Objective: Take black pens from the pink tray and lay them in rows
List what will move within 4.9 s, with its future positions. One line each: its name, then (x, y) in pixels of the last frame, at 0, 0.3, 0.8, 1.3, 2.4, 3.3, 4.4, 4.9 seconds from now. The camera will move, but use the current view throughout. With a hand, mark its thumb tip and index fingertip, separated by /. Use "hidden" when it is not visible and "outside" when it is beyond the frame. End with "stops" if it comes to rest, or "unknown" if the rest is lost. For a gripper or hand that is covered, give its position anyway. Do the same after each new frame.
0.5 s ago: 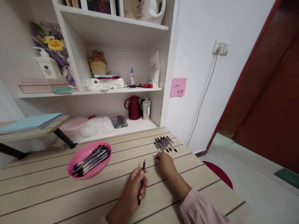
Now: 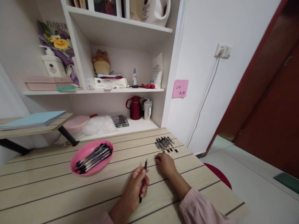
black pen with clear barrel: (143, 181) (143, 181) (143, 182) (143, 181) (140, 176) (153, 149) (156, 146) (156, 146)
clear and black pen cap: (154, 158) (155, 158) (154, 157) hidden (161, 153) stops
left hand: (147, 170)/(148, 172) (147, 170)/(148, 172) (147, 170)/(148, 173) (147, 170)/(147, 173) (142, 167)/(141, 168) (135, 163)/(137, 159) (139, 166)/(139, 162) (139, 167)/(139, 162)
right hand: (157, 160)/(156, 160) (158, 160)/(157, 161) (158, 159)/(156, 160) (158, 155)/(159, 157) (151, 162)/(153, 169) (161, 158)/(160, 157) (162, 154)/(163, 153) (161, 154)/(164, 154)

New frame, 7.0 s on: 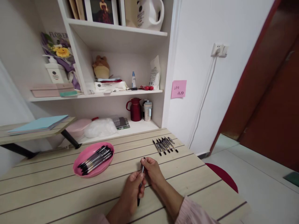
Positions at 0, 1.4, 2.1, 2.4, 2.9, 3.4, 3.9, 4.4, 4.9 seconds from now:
black pen with clear barrel: (141, 184) (143, 182) (135, 178) (135, 177) (135, 176) (135, 177) (136, 176) (135, 177) (136, 180)
clear and black pen cap: (143, 164) (149, 161) (147, 162) (154, 149) (153, 147) (154, 147) (155, 148) (156, 150) (159, 152)
left hand: (145, 171)/(144, 176) (146, 176)/(148, 177) (137, 168)/(140, 167) (136, 167)/(139, 166) (138, 167)/(140, 167) (138, 167)/(141, 166) (137, 166)/(141, 167) (138, 167)/(140, 167) (140, 166)/(140, 170)
right hand: (142, 158)/(144, 166) (151, 152)/(146, 154) (146, 156)/(146, 155) (155, 154)/(154, 149) (155, 150)/(155, 149) (155, 150)/(157, 150) (156, 149)/(158, 149) (147, 149)/(148, 155) (138, 155)/(141, 162)

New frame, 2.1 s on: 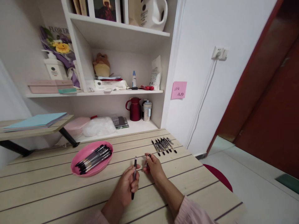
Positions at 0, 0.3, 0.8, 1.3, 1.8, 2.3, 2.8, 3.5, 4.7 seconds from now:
clear and black pen cap: (146, 162) (153, 149) (152, 148) (153, 147) (154, 149) (156, 151) (159, 153) stops
right hand: (145, 156)/(145, 155) (154, 154)/(153, 149) (154, 150)/(154, 150) (155, 150)/(156, 150) (155, 150)/(157, 150) (146, 149)/(148, 155) (137, 155)/(140, 162) (138, 156)/(137, 161) (143, 152)/(142, 153)

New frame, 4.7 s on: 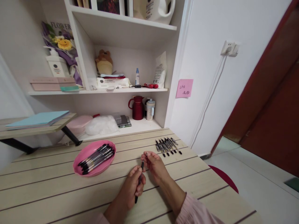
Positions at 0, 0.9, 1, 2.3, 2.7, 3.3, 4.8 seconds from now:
black pen with clear barrel: (139, 182) (140, 181) (139, 181) (139, 161) (154, 148) stops
left hand: (144, 168)/(144, 172) (143, 169)/(144, 172) (143, 169)/(144, 172) (133, 164)/(135, 161) (135, 164)/(137, 161) (136, 165)/(138, 163) (96, 159)/(96, 160)
right hand: (148, 153)/(146, 154) (162, 156)/(160, 157) (162, 154)/(161, 156) (146, 173)/(145, 175) (161, 157)/(159, 158) (161, 155)/(160, 155) (140, 181)/(140, 182)

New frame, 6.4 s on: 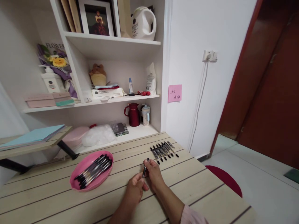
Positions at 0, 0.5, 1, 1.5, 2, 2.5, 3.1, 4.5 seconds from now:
black pen with clear barrel: (143, 177) (140, 183) (142, 183) (140, 185) (140, 186) (140, 186) (139, 186) (132, 180)
clear and black pen cap: (147, 162) (150, 162) (151, 165) (151, 165) (152, 165) (151, 166) (154, 164) (143, 173)
left hand: (147, 178)/(147, 174) (145, 177)/(144, 176) (146, 178)/(146, 178) (145, 178)/(146, 177) (143, 178)/(145, 177) (143, 178)/(145, 177) (143, 178)/(145, 177) (135, 173)/(137, 170)
right hand: (145, 159)/(147, 166) (147, 159)/(150, 166) (144, 164)/(147, 168) (144, 164)/(145, 166) (145, 164)/(144, 167) (144, 164)/(145, 167) (149, 165)/(148, 163) (150, 175)/(150, 177)

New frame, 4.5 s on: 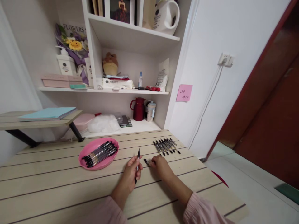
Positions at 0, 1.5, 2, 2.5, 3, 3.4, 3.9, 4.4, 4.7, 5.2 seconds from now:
black pen with clear barrel: (137, 166) (138, 166) (138, 166) (138, 166) (139, 166) (138, 166) (138, 166) (135, 163) (140, 154) (154, 148)
clear and black pen cap: (146, 162) (154, 148) (154, 149) (154, 149) (154, 149) (154, 148) hidden hidden hidden hidden
left hand: (141, 159)/(142, 157) (142, 158)/(143, 157) (141, 159)/(143, 158) (142, 159)/(143, 157) (142, 158)/(143, 158) (142, 158)/(143, 157) (142, 159)/(143, 157) (137, 156)/(135, 155) (135, 156)/(134, 152) (136, 156)/(137, 153)
right hand: (152, 164)/(153, 166) (160, 153)/(158, 155) (157, 156)/(156, 156) (158, 156)/(157, 157) (157, 154)/(158, 154) (156, 152)/(158, 152) (157, 151)/(159, 151) (138, 173)/(138, 174) (146, 165)/(144, 164) (159, 155)/(157, 156)

